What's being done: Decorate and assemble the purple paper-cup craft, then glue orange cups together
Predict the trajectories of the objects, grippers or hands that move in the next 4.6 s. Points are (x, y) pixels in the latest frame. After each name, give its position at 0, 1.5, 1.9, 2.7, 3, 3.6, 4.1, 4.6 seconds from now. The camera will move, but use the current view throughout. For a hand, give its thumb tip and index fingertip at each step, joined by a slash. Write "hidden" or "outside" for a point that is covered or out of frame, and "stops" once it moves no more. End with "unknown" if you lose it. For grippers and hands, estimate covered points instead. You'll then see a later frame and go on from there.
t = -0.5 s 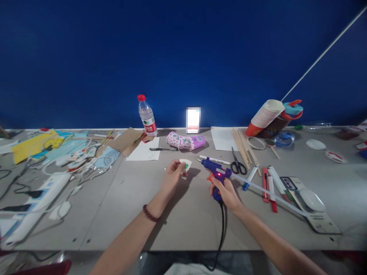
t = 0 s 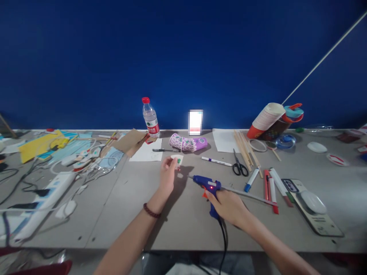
blue hot glue gun: (210, 187) (207, 197) stops
small purple-striped paper cutout: (177, 160) (169, 157) (172, 157) (181, 161) (182, 160) (182, 165) (184, 155) (210, 133)
purple decorated paper-cup craft: (188, 143) (187, 144) (199, 141) (206, 156) (202, 153) (204, 163) (202, 161) (191, 155)
left hand: (178, 157)/(174, 161) (171, 155)/(167, 159) (172, 155)/(169, 159) (180, 160)/(180, 161) (180, 160)/(179, 161) (182, 166)/(182, 166) (177, 162)/(180, 161) (172, 155)/(167, 153)
right hand: (208, 192)/(211, 200) (191, 150)/(188, 139) (205, 143)/(204, 137) (210, 145)/(207, 154) (212, 141)/(208, 146) (186, 159)/(177, 160) (182, 151)/(181, 154) (208, 133)/(209, 137)

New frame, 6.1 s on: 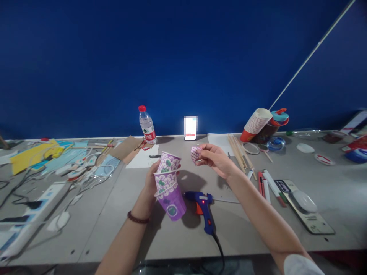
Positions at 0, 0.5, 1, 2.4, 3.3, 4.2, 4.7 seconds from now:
small purple-striped paper cutout: (196, 154) (203, 150) (200, 151) (195, 158) stops
purple decorated paper-cup craft: (168, 186) (166, 181) (167, 174) (167, 176) stops
left hand: (162, 160)/(171, 160) (168, 152)/(176, 151) (178, 156)/(186, 150) (180, 164)/(187, 156) (180, 165)/(188, 157) stops
right hand: (197, 151)/(199, 151) (201, 147)/(202, 146) (197, 154)/(199, 151) (191, 162)/(193, 159) (189, 163)/(191, 165) stops

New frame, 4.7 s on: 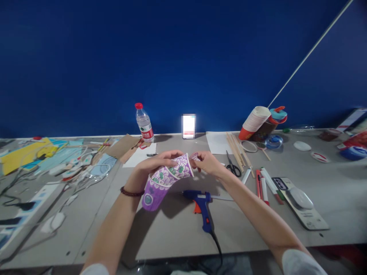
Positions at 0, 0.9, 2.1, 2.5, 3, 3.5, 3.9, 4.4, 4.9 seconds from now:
purple decorated paper-cup craft: (164, 177) (165, 178) (162, 176) (164, 178) (164, 178) (166, 178) (166, 177) (166, 177) (170, 167)

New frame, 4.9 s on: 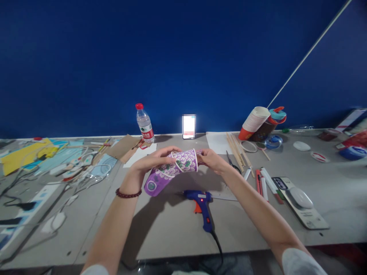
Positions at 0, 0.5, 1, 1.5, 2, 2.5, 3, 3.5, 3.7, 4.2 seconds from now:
purple decorated paper-cup craft: (170, 167) (171, 168) (171, 167) (171, 167) (174, 162) stops

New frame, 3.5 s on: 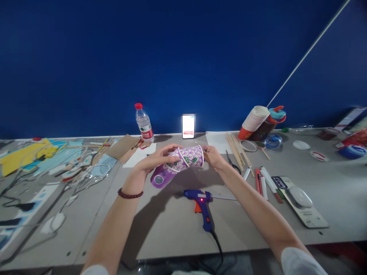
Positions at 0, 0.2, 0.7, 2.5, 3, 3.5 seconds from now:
small purple-striped paper cutout: hidden hidden (204, 152) (206, 149) (201, 142) (194, 142)
purple decorated paper-cup craft: (176, 163) (175, 162) (174, 161) (179, 159) (176, 145) (174, 146)
left hand: (180, 159)/(184, 148) (179, 158)/(184, 147) (178, 157)/(182, 148) (179, 153)/(181, 147) (172, 151)/(169, 142) (169, 144)/(166, 145)
right hand: (192, 152)/(191, 153) (192, 152)/(192, 154) (194, 153)/(193, 153) (195, 149)/(195, 149) (204, 143)/(204, 140) (224, 145)/(224, 146)

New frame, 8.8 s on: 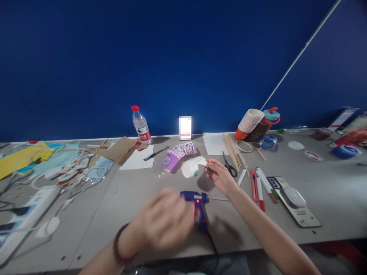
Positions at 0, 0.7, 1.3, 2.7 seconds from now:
cut white paper cup with green logo: (193, 167) (182, 161) (168, 160) (182, 171)
black scissors: (228, 167) (228, 167) (228, 167) (194, 178)
right hand: (208, 164)/(209, 163) (219, 161)/(219, 161) (228, 170)/(233, 173) (195, 183)/(194, 180)

